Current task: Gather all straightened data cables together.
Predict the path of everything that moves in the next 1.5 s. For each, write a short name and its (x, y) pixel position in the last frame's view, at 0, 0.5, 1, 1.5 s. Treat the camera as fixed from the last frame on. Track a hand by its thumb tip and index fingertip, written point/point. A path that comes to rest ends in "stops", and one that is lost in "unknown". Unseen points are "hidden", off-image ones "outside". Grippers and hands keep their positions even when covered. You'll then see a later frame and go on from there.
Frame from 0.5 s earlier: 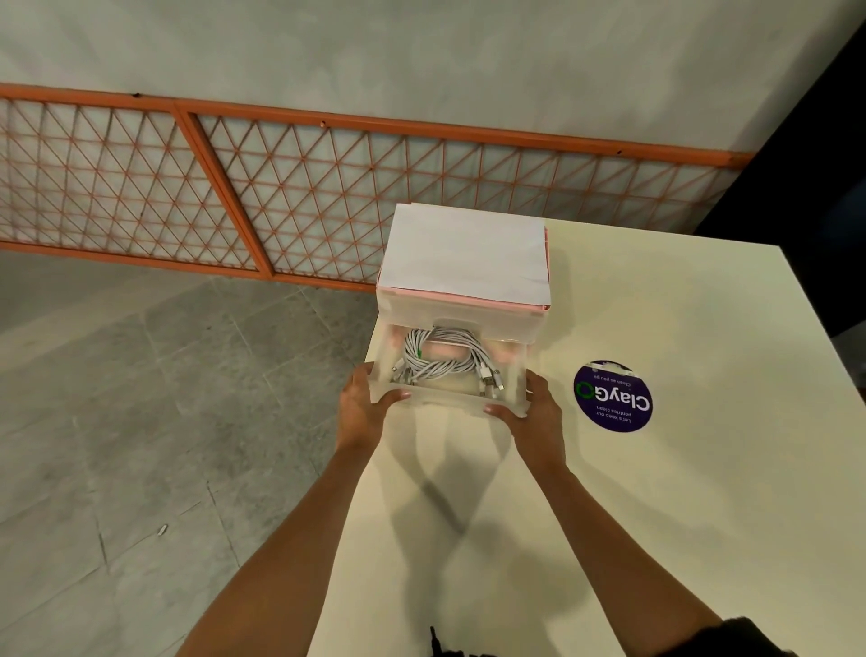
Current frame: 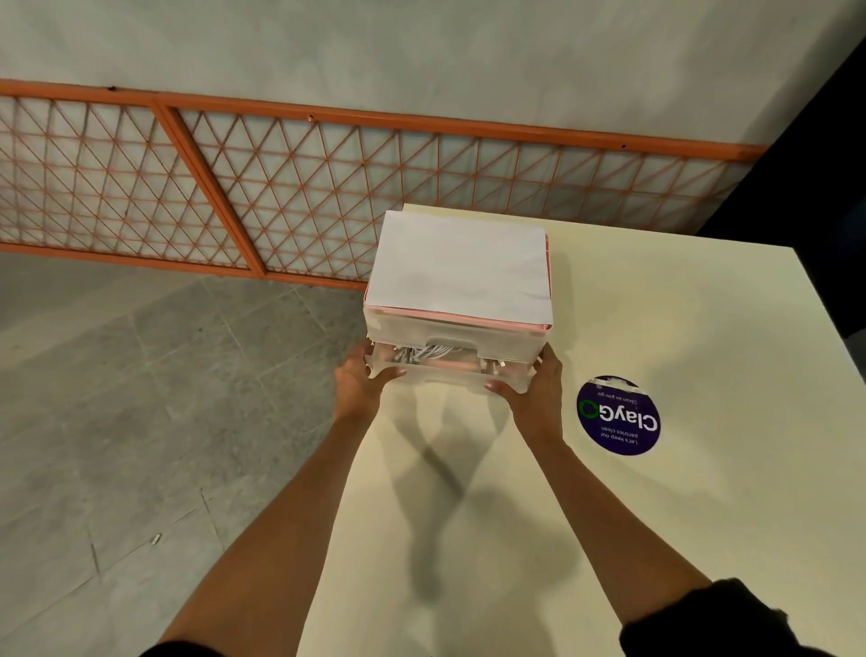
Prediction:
left hand: (404, 370)/(376, 346) (403, 382)/(377, 342) (398, 365)/(379, 333) (396, 354)/(369, 340)
right hand: (486, 385)/(537, 346) (493, 376)/(543, 347) (490, 368)/(532, 349) (490, 369)/(531, 348)

